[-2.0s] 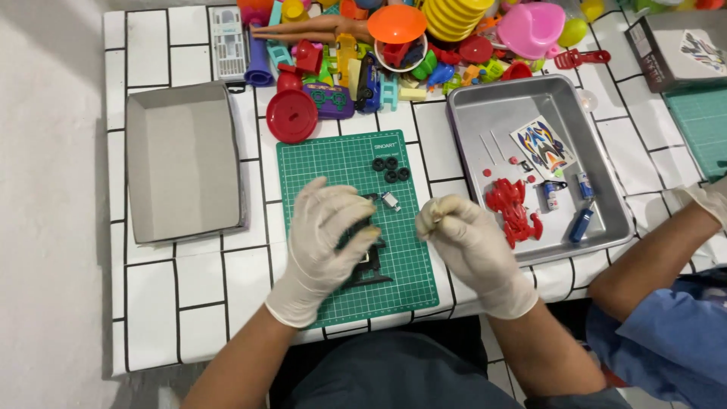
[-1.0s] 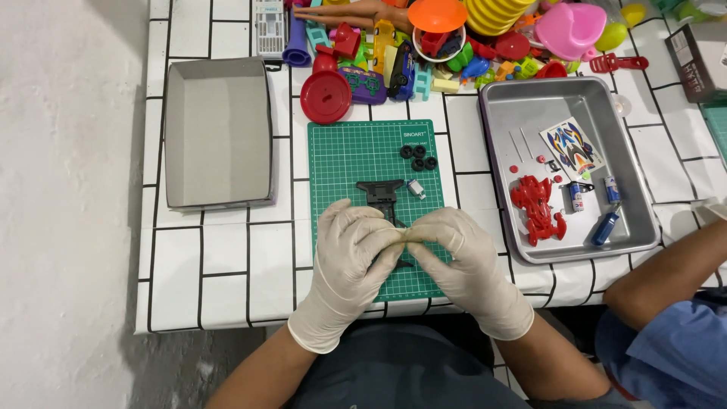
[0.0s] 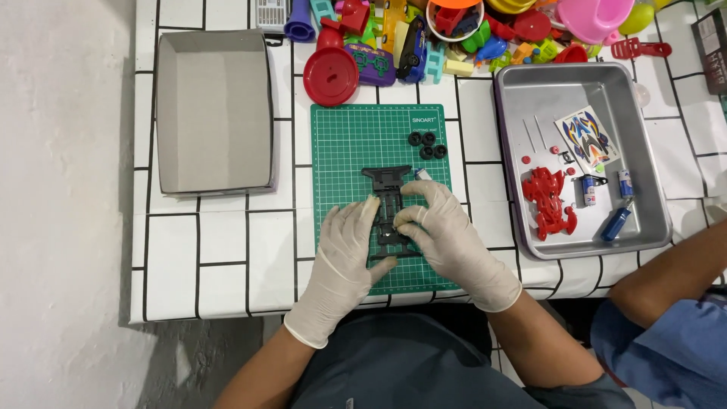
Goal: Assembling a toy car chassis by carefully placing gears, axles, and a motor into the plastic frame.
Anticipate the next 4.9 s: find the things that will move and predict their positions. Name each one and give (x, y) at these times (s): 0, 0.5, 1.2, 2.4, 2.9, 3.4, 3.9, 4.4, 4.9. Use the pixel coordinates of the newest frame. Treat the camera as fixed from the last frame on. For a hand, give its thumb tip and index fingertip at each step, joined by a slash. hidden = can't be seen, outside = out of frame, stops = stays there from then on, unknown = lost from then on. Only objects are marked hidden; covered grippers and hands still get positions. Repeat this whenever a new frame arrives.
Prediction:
left hand: (397, 261)/(376, 197) (399, 257)/(378, 199) (399, 256)/(377, 200) (400, 258)/(376, 201) (400, 256)/(376, 200) (400, 254)/(375, 199) (401, 252)/(378, 196) (408, 249)/(385, 197) (400, 248)/(382, 200)
right hand: (401, 228)/(400, 225) (394, 227)/(395, 226) (391, 224)/(395, 222) (392, 224)/(391, 215) (393, 225)/(393, 214) (403, 218)/(395, 208) (424, 226)/(419, 208) (432, 219)/(430, 210) (440, 213)/(436, 198)

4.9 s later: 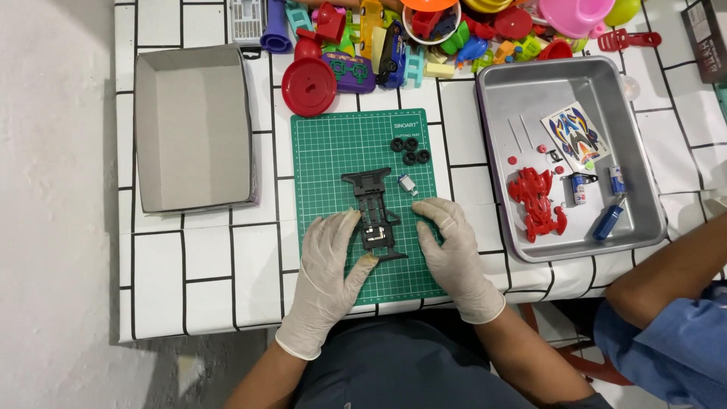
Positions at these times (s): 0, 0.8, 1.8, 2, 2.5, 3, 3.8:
black toy wheel: (409, 158) (404, 158) hidden hidden (400, 199) (399, 215) (390, 216)
thin metal axle: (515, 135) (515, 135) (508, 129) (495, 142) (457, 180) (413, 225) (404, 229)
left hand: (376, 259)/(358, 211) (410, 166)/(408, 152) (404, 167)/(412, 151) (408, 172)/(418, 147) (404, 205)/(407, 180) (395, 218)/(403, 206) (388, 228)/(391, 215)
right hand: (420, 221)/(414, 206) (524, 139)/(523, 137) (511, 148)/(508, 143) (493, 174)/(493, 146) (436, 229)/(428, 222) (426, 237)/(416, 230) (418, 238)/(412, 230)

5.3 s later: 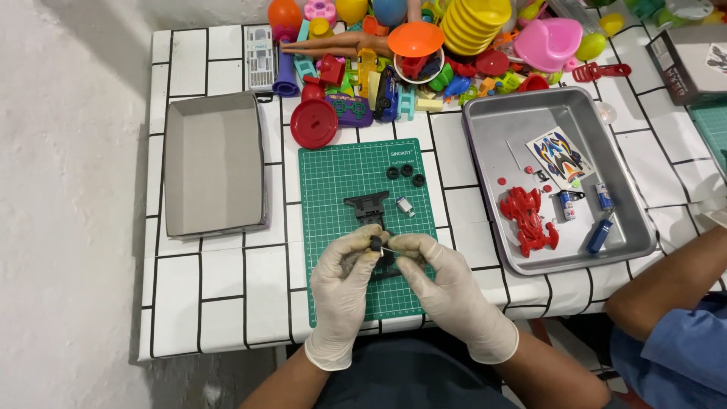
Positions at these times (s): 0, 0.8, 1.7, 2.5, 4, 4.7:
small silver motor with blue end: (406, 206) (406, 206) (406, 206) (390, 231) (383, 247) (372, 252)
black toy wheel: (376, 243) (408, 246) (413, 228) hidden hidden hidden
thin metal axle: (390, 250) (406, 274) (415, 244) hidden hidden hidden
left hand: (378, 255)/(373, 241) (383, 254)/(386, 238) (345, 196)/(343, 163) (370, 226)/(376, 220) (378, 284)/(346, 227) (381, 279)/(362, 239)
right hand: (401, 264)/(392, 245) (405, 253)/(402, 236) (423, 219)/(420, 206) (393, 237)/(389, 215) (389, 255)/(379, 237) (379, 258)/(374, 247)

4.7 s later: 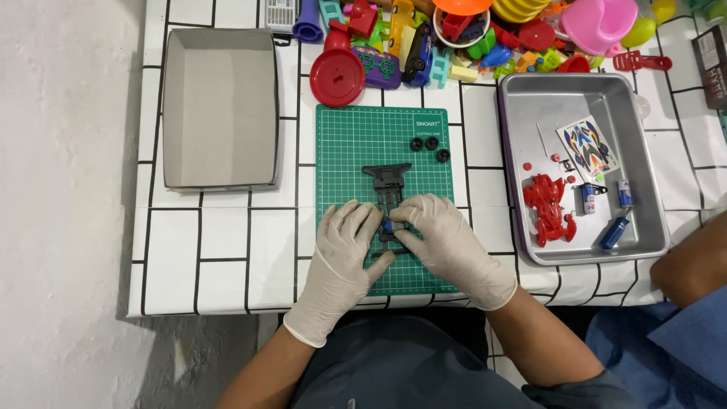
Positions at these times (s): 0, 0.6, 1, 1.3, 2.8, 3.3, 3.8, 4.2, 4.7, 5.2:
right hand: (398, 234)/(394, 222) (397, 234)/(390, 222) (393, 232)/(392, 222) (392, 232)/(392, 223) (392, 231)/(399, 227) (401, 228)/(402, 222) (398, 231)/(399, 225) (431, 196)/(425, 185) (431, 176)/(422, 174) (441, 171)/(431, 170)

